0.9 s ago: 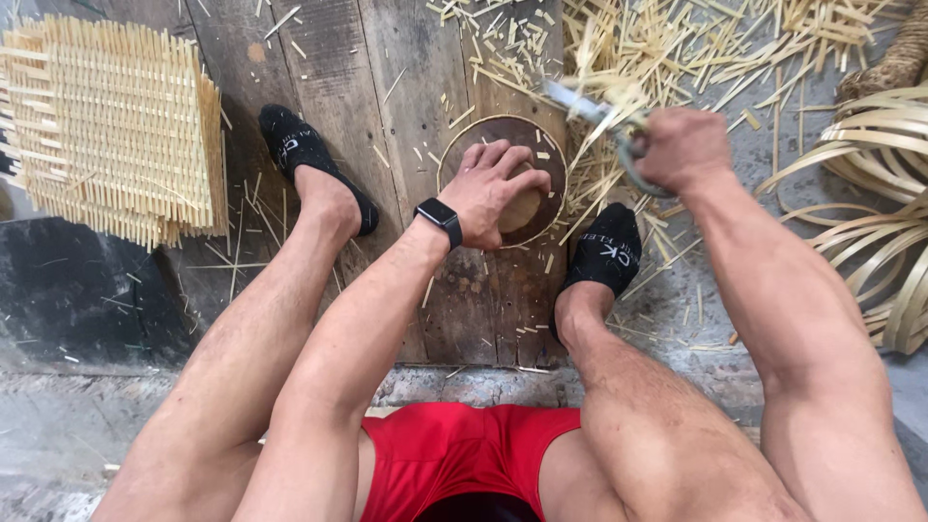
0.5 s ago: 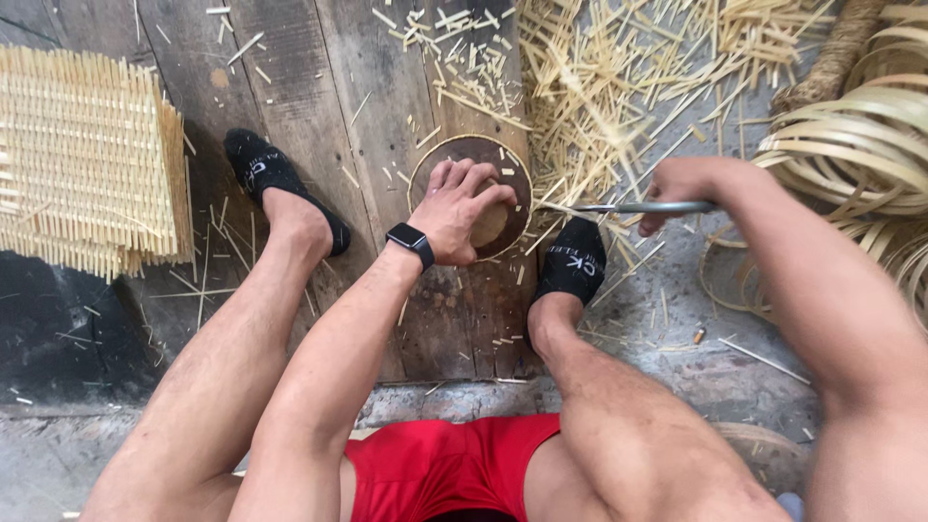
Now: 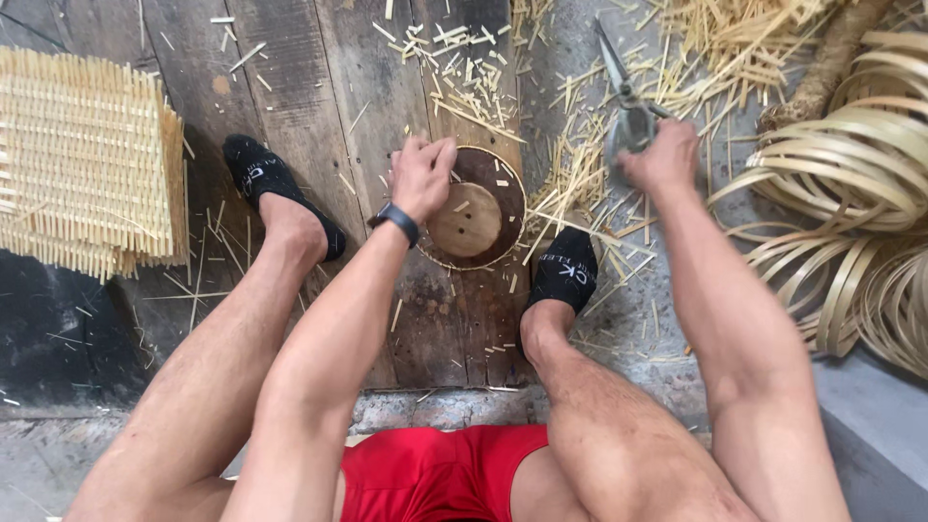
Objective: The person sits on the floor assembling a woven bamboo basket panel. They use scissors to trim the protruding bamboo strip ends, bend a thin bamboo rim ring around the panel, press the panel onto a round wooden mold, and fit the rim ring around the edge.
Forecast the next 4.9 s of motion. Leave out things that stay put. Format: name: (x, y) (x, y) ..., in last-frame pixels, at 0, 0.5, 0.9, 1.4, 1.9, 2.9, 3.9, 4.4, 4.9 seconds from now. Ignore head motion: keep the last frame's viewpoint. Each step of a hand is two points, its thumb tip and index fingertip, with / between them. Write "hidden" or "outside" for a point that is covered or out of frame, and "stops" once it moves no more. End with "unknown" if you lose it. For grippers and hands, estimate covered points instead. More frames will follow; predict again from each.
round wooden mold: (468, 209) (468, 209) (473, 226) (475, 197) (472, 192) (557, 214) (454, 170) (456, 169) hidden
round woven bamboo tray with rim: (467, 207) (479, 220) (478, 220) (482, 191) (474, 187) (445, 226) hidden hidden hidden
square woven bamboo panel: (80, 157) (80, 157) (80, 157) (80, 157) (80, 157) (80, 157) (80, 157) (31, 136) (445, 158)
left hand: (456, 146)/(453, 142) (508, 153)/(500, 150) (435, 203)/(425, 195) (445, 232)/(450, 226) (449, 238)/(444, 224) (391, 200)/(396, 198) (346, 139)/(332, 121) (90, 149)/(52, 118) (439, 248)/(456, 227)
right hand: (624, 145)/(646, 131) (529, 202)/(538, 198) (533, 212)/(535, 212) (519, 219)/(519, 214) (520, 211)/(525, 214) (582, 239)/(562, 211) (496, 197)/(496, 204) (518, 201)/(514, 209) (544, 165)/(531, 162)

